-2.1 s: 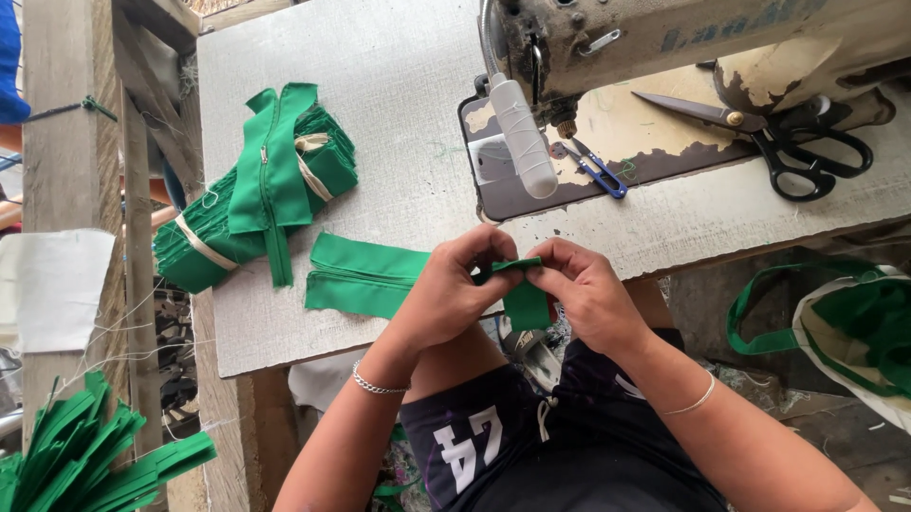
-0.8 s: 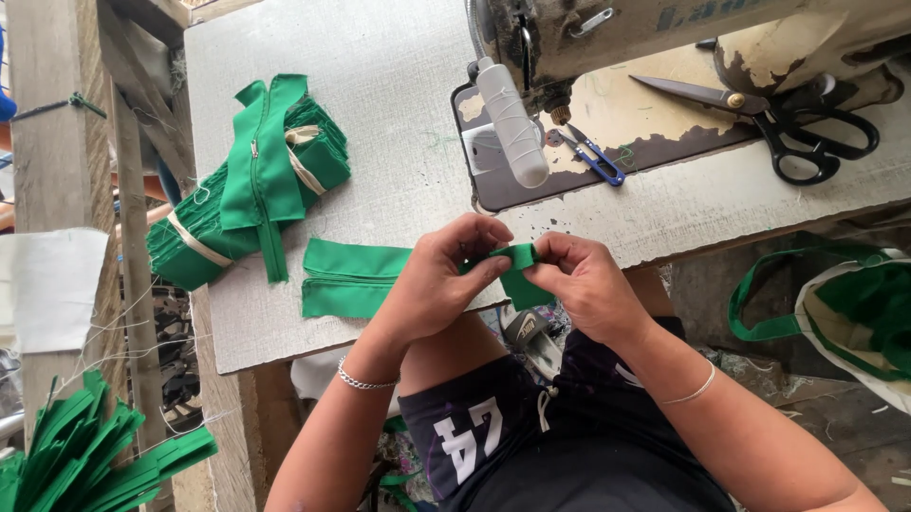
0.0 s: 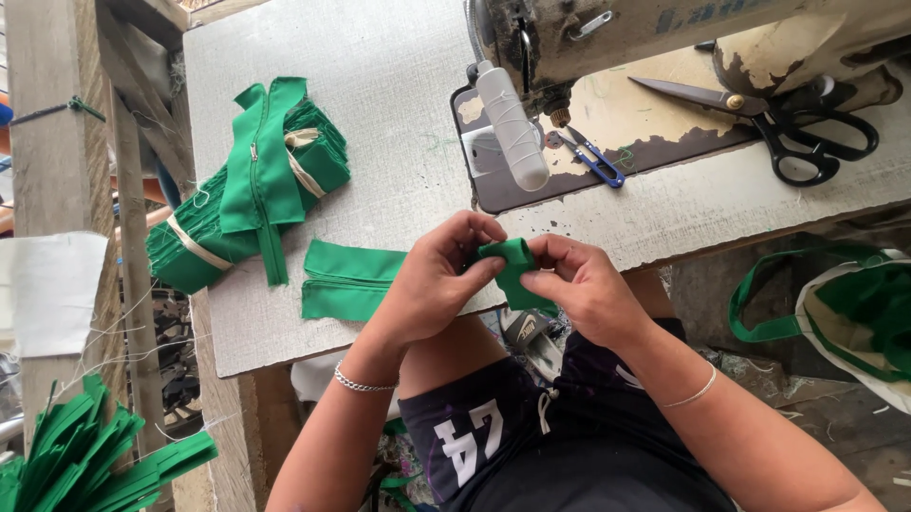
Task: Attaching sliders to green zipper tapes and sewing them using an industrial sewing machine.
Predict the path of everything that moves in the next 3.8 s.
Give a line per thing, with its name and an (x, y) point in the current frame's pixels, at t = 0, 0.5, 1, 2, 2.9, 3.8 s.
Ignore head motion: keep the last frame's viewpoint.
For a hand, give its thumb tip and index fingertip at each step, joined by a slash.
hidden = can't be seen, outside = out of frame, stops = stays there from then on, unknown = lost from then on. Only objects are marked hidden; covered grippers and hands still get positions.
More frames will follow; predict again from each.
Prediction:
green zipper panel: (384, 282) (382, 283) (378, 290) (378, 290) (372, 293) (366, 251)
long green fabric strip: (524, 287) (523, 289) (526, 286) (520, 288) (520, 283) (505, 266)
left hand: (502, 264)/(506, 234) (499, 261)/(499, 230) (496, 269)/(503, 224) (502, 253)/(510, 247) (493, 254)/(497, 251) (488, 205)/(484, 202)
right hand: (512, 274)/(505, 267) (509, 275)/(504, 264) (511, 256)/(507, 260) (506, 265)/(508, 268) (539, 240)/(533, 232) (800, 168)/(784, 121)

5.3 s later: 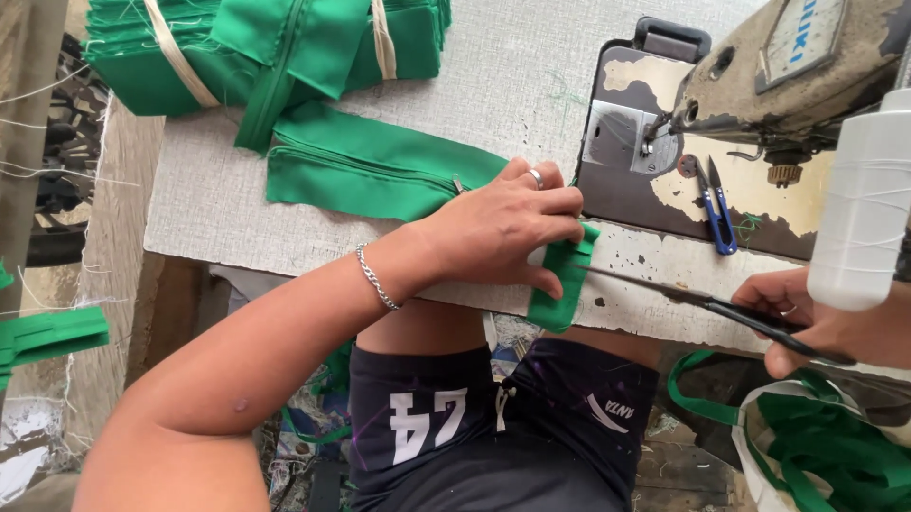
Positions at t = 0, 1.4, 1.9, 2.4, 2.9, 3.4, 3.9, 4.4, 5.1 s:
green zipper panel: (410, 174) (414, 174) (428, 177) (458, 165) (461, 166) (465, 155) (490, 124) (504, 121) (502, 115)
long green fabric strip: (558, 289) (565, 291) (577, 300) (590, 299) (793, 328) (892, 287) stops
small green fabric tab: hidden hidden (600, 235) (619, 223) (623, 225) (626, 212) (649, 174) (645, 172) (644, 163)
large black-handled scissors: (697, 299) (690, 291) (856, 303) (872, 262) stops
left hand: (556, 302)/(562, 244) (561, 301)/(571, 243) (578, 298)/(589, 235) (590, 289)/(605, 227) (601, 245)/(601, 234) (606, 218)/(601, 218) (638, 178)/(620, 181) (650, 172)/(620, 182) (647, 167)/(625, 169)
right hand: (755, 365)/(733, 327) (722, 359)/(749, 334) (844, 390)/(869, 373) (714, 384)/(727, 368) (869, 309)/(873, 323) (637, 241)/(646, 215) (668, 217)/(664, 176) (632, 241)/(649, 181) (626, 248)/(648, 177)

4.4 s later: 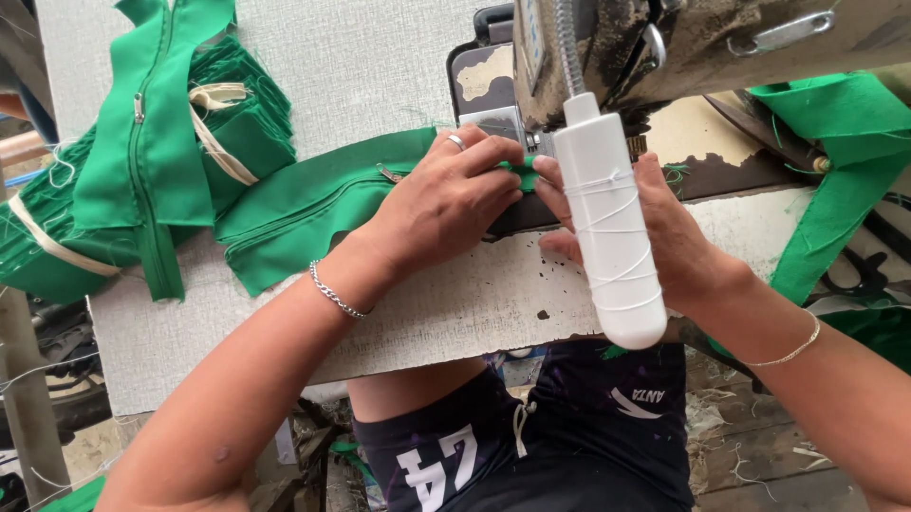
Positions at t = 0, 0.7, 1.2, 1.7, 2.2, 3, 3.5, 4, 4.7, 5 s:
green zipper panel: (353, 192) (352, 184) (350, 183) (352, 184) (322, 247) (319, 274) (320, 273) (340, 262) (345, 268) (346, 267)
small green fabric tab: (527, 174) (525, 164) (525, 163) (526, 165) (486, 245) (526, 235) (525, 232) (520, 253) stops
left hand: (519, 179)/(499, 197) (519, 172)/(500, 182) (520, 171)/(504, 182) (520, 171)/(505, 182) (474, 252)/(492, 233) (511, 249)/(514, 223) (465, 275)/(454, 273) (494, 251)/(505, 227) (498, 249)/(512, 243) (497, 251)/(509, 238)
right hand: (551, 240)/(542, 176) (550, 248)/(543, 170) (546, 244)/(544, 172) (546, 243)/(545, 170) (500, 253)/(508, 240) (559, 230)/(552, 231) (554, 209)/(554, 215) (532, 229)/(524, 239) (533, 273)/(538, 245) (528, 289)/(532, 250)

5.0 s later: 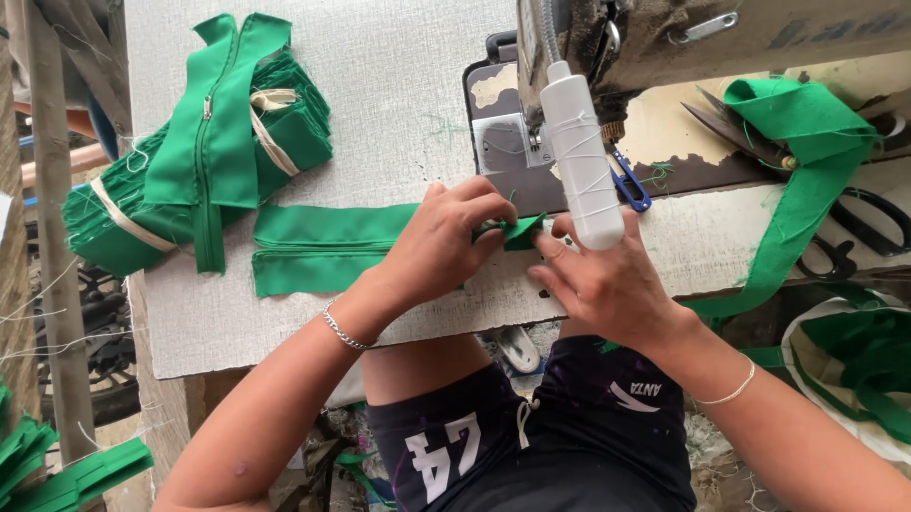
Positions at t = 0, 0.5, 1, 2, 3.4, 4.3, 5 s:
green zipper panel: (370, 246) (371, 248) (374, 248) (380, 244) (382, 240) (386, 240) (379, 227)
small green fabric tab: (522, 233) (530, 236) (533, 236) (533, 232) (533, 230) (536, 235) (531, 216)
left hand: (503, 236)/(514, 223) (511, 244)/(522, 232) (524, 251)/(520, 248) (522, 246)/(524, 235) (518, 233)/(520, 235) (526, 250)/(529, 253) (504, 232)/(530, 231)
right hand: (531, 269)/(534, 234) (539, 267)/(544, 247) (547, 262)/(542, 245) (550, 262)/(561, 255) (547, 271)/(557, 256) (548, 274)/(568, 267) (547, 285)/(562, 256)

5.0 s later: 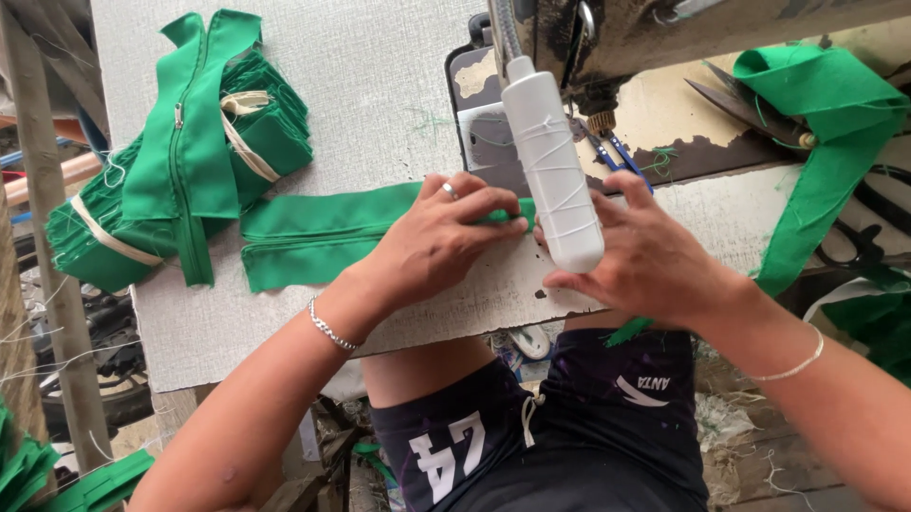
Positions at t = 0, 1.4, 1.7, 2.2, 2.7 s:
green zipper panel: (363, 233) (357, 184) (360, 183) (353, 179) (350, 175)
small green fabric tab: (524, 213) (527, 147) stops
left hand: (495, 232)/(523, 229) (498, 163)/(509, 168) (501, 161)/(509, 167) (506, 163)/(512, 164) (500, 156)/(514, 161)
right hand: (542, 287)/(558, 254) (544, 203)/(540, 153) (542, 198)/(538, 153) (541, 191)/(537, 146) (538, 190)/(534, 147)

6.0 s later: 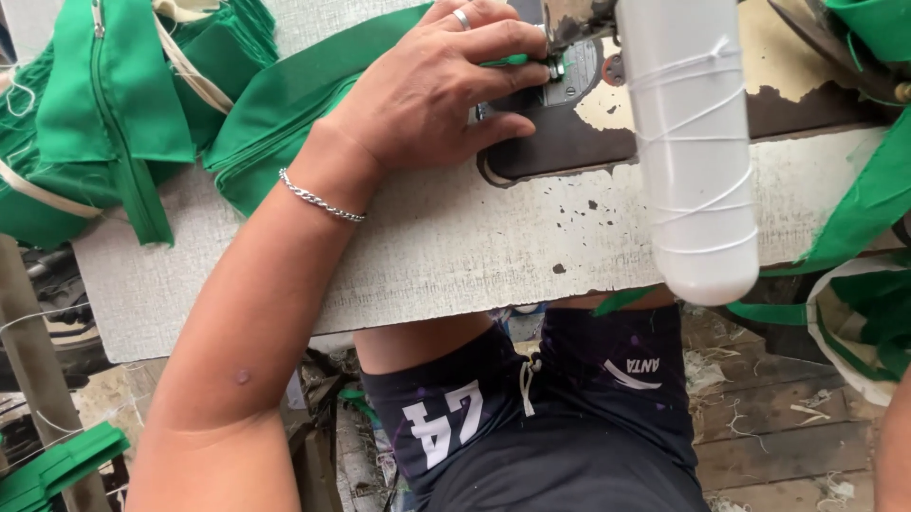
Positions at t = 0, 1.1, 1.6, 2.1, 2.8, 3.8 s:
green zipper panel: (330, 97) (318, 96) (312, 96) (327, 103) (550, 246) (556, 242)
small green fabric tab: (552, 65) (529, 53) (521, 53) (534, 48) hidden hidden
left hand: (540, 128)/(547, 79) (479, 70)/(518, 80) (455, 64)/(511, 52) (471, 64)/(508, 66) (520, 135)/(531, 137) (538, 151)/(537, 132)

